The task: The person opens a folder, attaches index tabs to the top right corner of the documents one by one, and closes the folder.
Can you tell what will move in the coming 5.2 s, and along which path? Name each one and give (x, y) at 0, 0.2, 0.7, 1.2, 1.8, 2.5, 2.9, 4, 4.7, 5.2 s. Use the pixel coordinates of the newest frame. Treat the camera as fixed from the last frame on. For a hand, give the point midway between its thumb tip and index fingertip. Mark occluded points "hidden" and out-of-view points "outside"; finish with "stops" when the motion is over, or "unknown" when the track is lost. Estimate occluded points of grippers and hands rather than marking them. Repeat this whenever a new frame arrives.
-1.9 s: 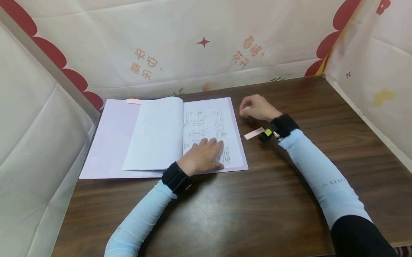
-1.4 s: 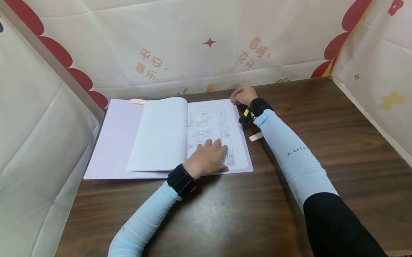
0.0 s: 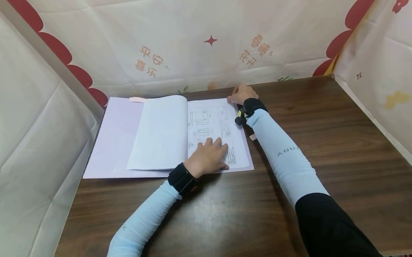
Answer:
white page with technical drawing: (212, 133) (212, 133) (212, 133) (212, 133) (211, 131) (204, 127) (165, 129) (163, 134) stops
pink index tab: (232, 99) (232, 100) (237, 97) (237, 97) (237, 97) (217, 90) (141, 84) (142, 101) stops
left hand: (234, 157) (235, 157) (235, 157) (234, 158) (226, 164) (195, 156) (168, 169) (205, 154) (252, 146) (259, 144)
right hand: (238, 97) (238, 97) (244, 94) (243, 151) (242, 151) (240, 152) (241, 152) (244, 144) (267, 134) (270, 128)

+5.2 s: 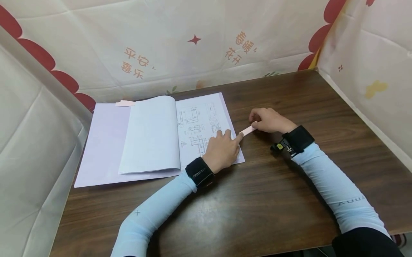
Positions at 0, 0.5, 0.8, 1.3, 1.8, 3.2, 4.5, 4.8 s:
pink index tab: hidden (251, 129) (251, 129) (263, 124) (265, 116) (220, 98) (227, 97) (227, 97)
left hand: (247, 139) (246, 141) (246, 141) (247, 142) (240, 150) (238, 155) (238, 154) (234, 156)
right hand: (258, 124) (260, 123) (257, 124) (270, 121) (269, 116) (224, 96) (228, 94) (232, 130)

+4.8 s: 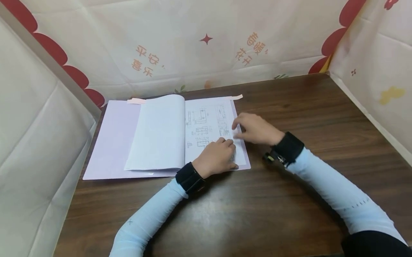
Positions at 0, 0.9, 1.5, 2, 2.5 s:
lavender folder: (172, 138) (171, 138) (178, 131) (209, 125) hidden
white page with technical drawing: (158, 132) (158, 132) (165, 127) hidden hidden
pink index tab: (138, 100) (138, 100) (146, 80) hidden hidden
left hand: (241, 158) (103, 146) (131, 118) (199, 150) unknown
right hand: (240, 132) (243, 153) (243, 153) (266, 114) unknown

